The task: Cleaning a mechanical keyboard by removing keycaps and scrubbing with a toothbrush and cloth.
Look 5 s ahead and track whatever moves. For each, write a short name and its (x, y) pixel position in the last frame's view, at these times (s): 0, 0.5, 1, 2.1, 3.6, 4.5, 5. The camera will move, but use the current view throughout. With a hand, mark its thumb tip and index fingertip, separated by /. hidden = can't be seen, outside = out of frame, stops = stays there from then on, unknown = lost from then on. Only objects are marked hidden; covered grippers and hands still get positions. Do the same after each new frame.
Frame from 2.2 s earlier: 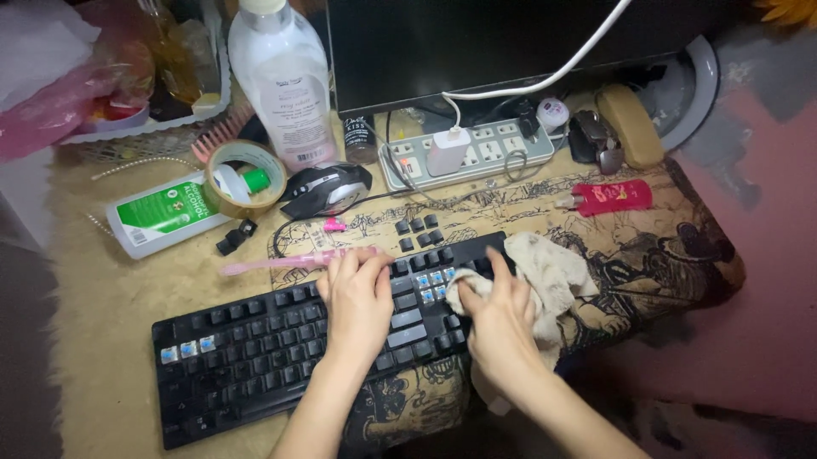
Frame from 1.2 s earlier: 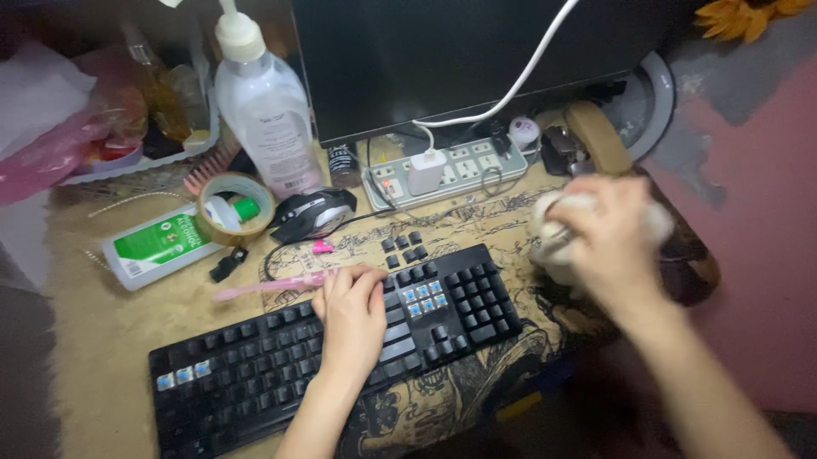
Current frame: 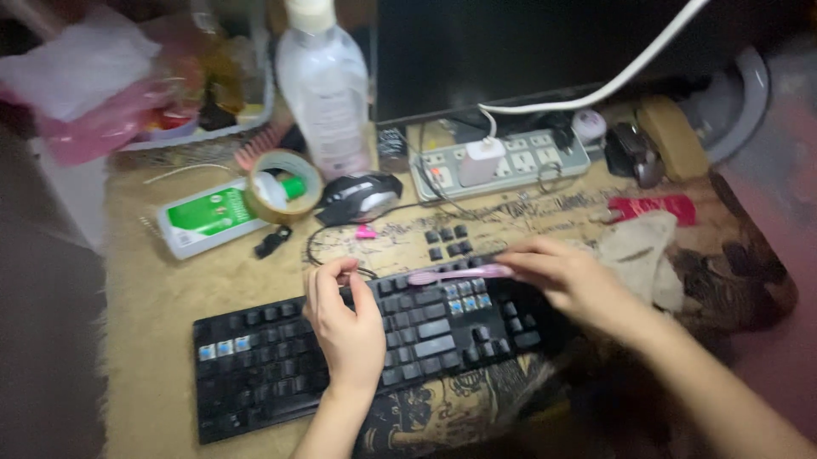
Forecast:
pink toothbrush: (475, 272) (517, 272) (495, 276) (459, 328) (471, 339) (447, 360) (439, 368)
left hand: (357, 276)/(352, 264) (398, 275)/(401, 264) (410, 279)/(412, 263) (411, 281)/(417, 268) (421, 279)/(421, 271) (414, 285)/(415, 277) (420, 280)/(420, 275)
right hand: (534, 285)/(501, 257) (571, 289)/(535, 259) (557, 283)/(520, 260) (476, 400)/(466, 341) (489, 387)/(489, 360) unknown

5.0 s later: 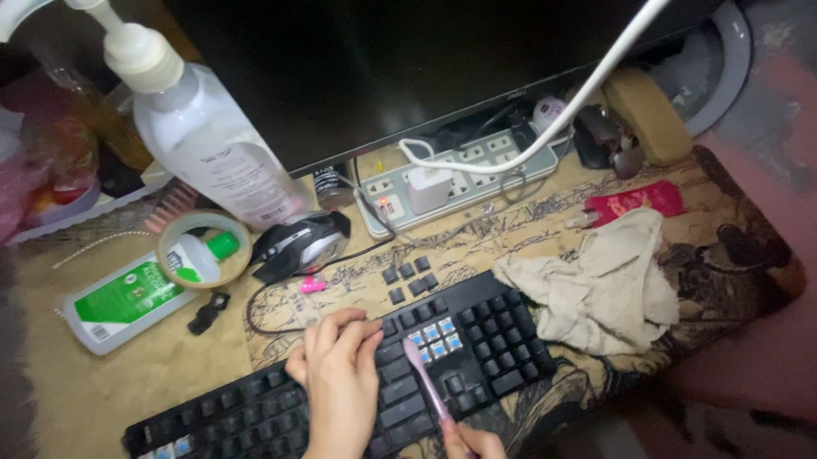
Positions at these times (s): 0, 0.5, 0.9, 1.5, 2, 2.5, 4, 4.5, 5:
pink toothbrush: (431, 390) (470, 426) (477, 340) (489, 321) (469, 329) (487, 345) (465, 376) (477, 394) (495, 373)
right hand: (450, 427)/(462, 431) outside/(508, 435) (568, 354)/(495, 329) (547, 326)/(508, 315) (538, 327)/(481, 316) (549, 395)/(517, 361) (490, 441)/(473, 383) outside/(490, 418) (523, 436)/(509, 395)

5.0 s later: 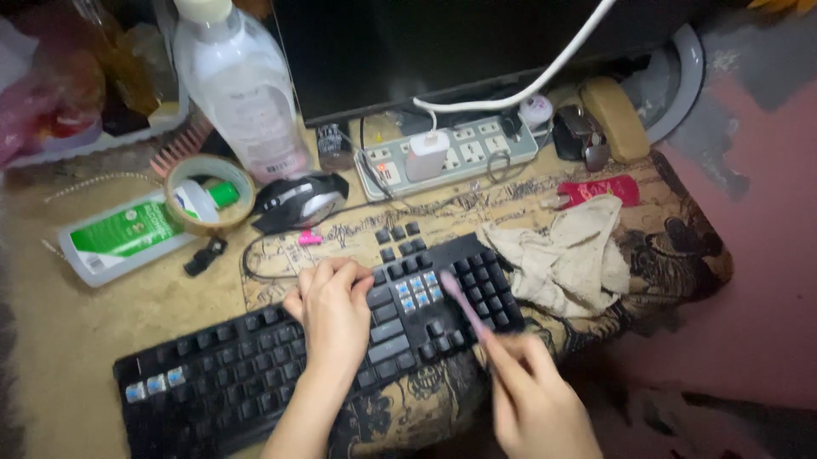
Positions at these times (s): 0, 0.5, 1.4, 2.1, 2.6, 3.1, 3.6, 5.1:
pink toothbrush: (474, 317) (464, 319) (482, 309) (462, 295) (478, 262) (481, 273) (458, 299) (456, 303)
right hand: (495, 371)/(486, 334) (486, 375)/(474, 337) (560, 372)/(508, 315) (540, 330)/(488, 295) (549, 282)/(496, 259) (557, 277)/(507, 267) (531, 291)/(476, 290) (531, 314)/(471, 290)

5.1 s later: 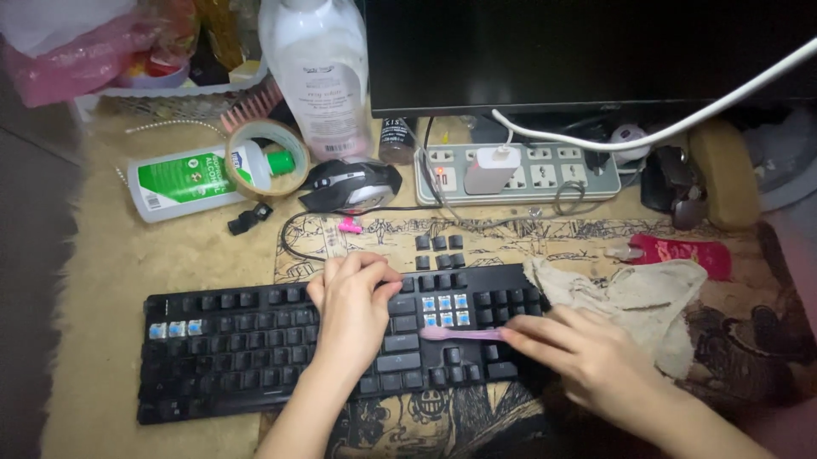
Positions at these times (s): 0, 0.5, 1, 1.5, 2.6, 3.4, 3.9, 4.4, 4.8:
pink toothbrush: (480, 334) (514, 338) (438, 341) (490, 360) (483, 332) (511, 325) (486, 313) (473, 307) (470, 299)
right hand: (560, 371)/(499, 326) (604, 377)/(542, 333) (471, 422)/(452, 356) (594, 406)/(520, 353) (555, 376)/(497, 330) (576, 371)/(529, 326) (545, 347)/(513, 314) (542, 344)/(501, 309) (548, 339)/(491, 298)

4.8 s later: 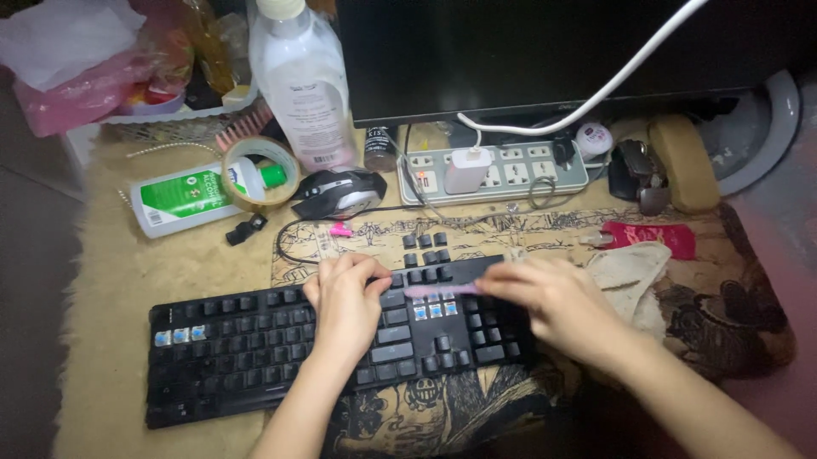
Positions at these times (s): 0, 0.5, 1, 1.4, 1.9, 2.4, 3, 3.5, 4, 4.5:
pink toothbrush: (457, 288) (462, 287) (504, 299) (498, 311) (499, 309) (495, 309) (439, 329) (443, 354) (451, 334) (459, 352)
right hand: (531, 319)/(476, 285) (530, 313)/(478, 285) (569, 329)/(514, 292) (555, 341)/(514, 311) (556, 331)/(520, 305) (550, 345)/(519, 325) (475, 406)/(456, 349) (481, 433)/(459, 369) (478, 387)/(470, 353) (482, 418)/(470, 373)

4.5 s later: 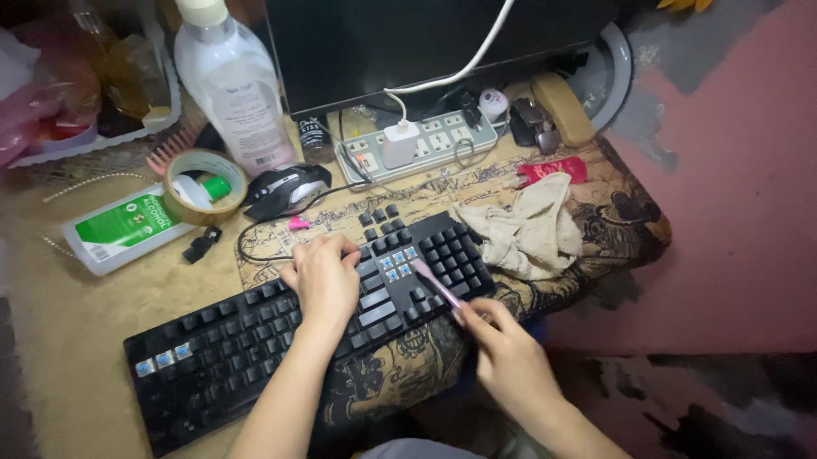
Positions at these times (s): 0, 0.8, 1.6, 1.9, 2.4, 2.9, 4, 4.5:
pink toothbrush: (446, 293) (454, 293) (433, 299) (431, 304) (404, 286) (435, 288) (449, 264) (454, 263)
right hand: (479, 340)/(460, 307) (473, 328)/(463, 306) (466, 348)/(444, 314) (459, 346)/(445, 317) (443, 346)/(423, 297) (499, 326)/(461, 287) (504, 270)/(456, 255) (520, 266)/(466, 251)

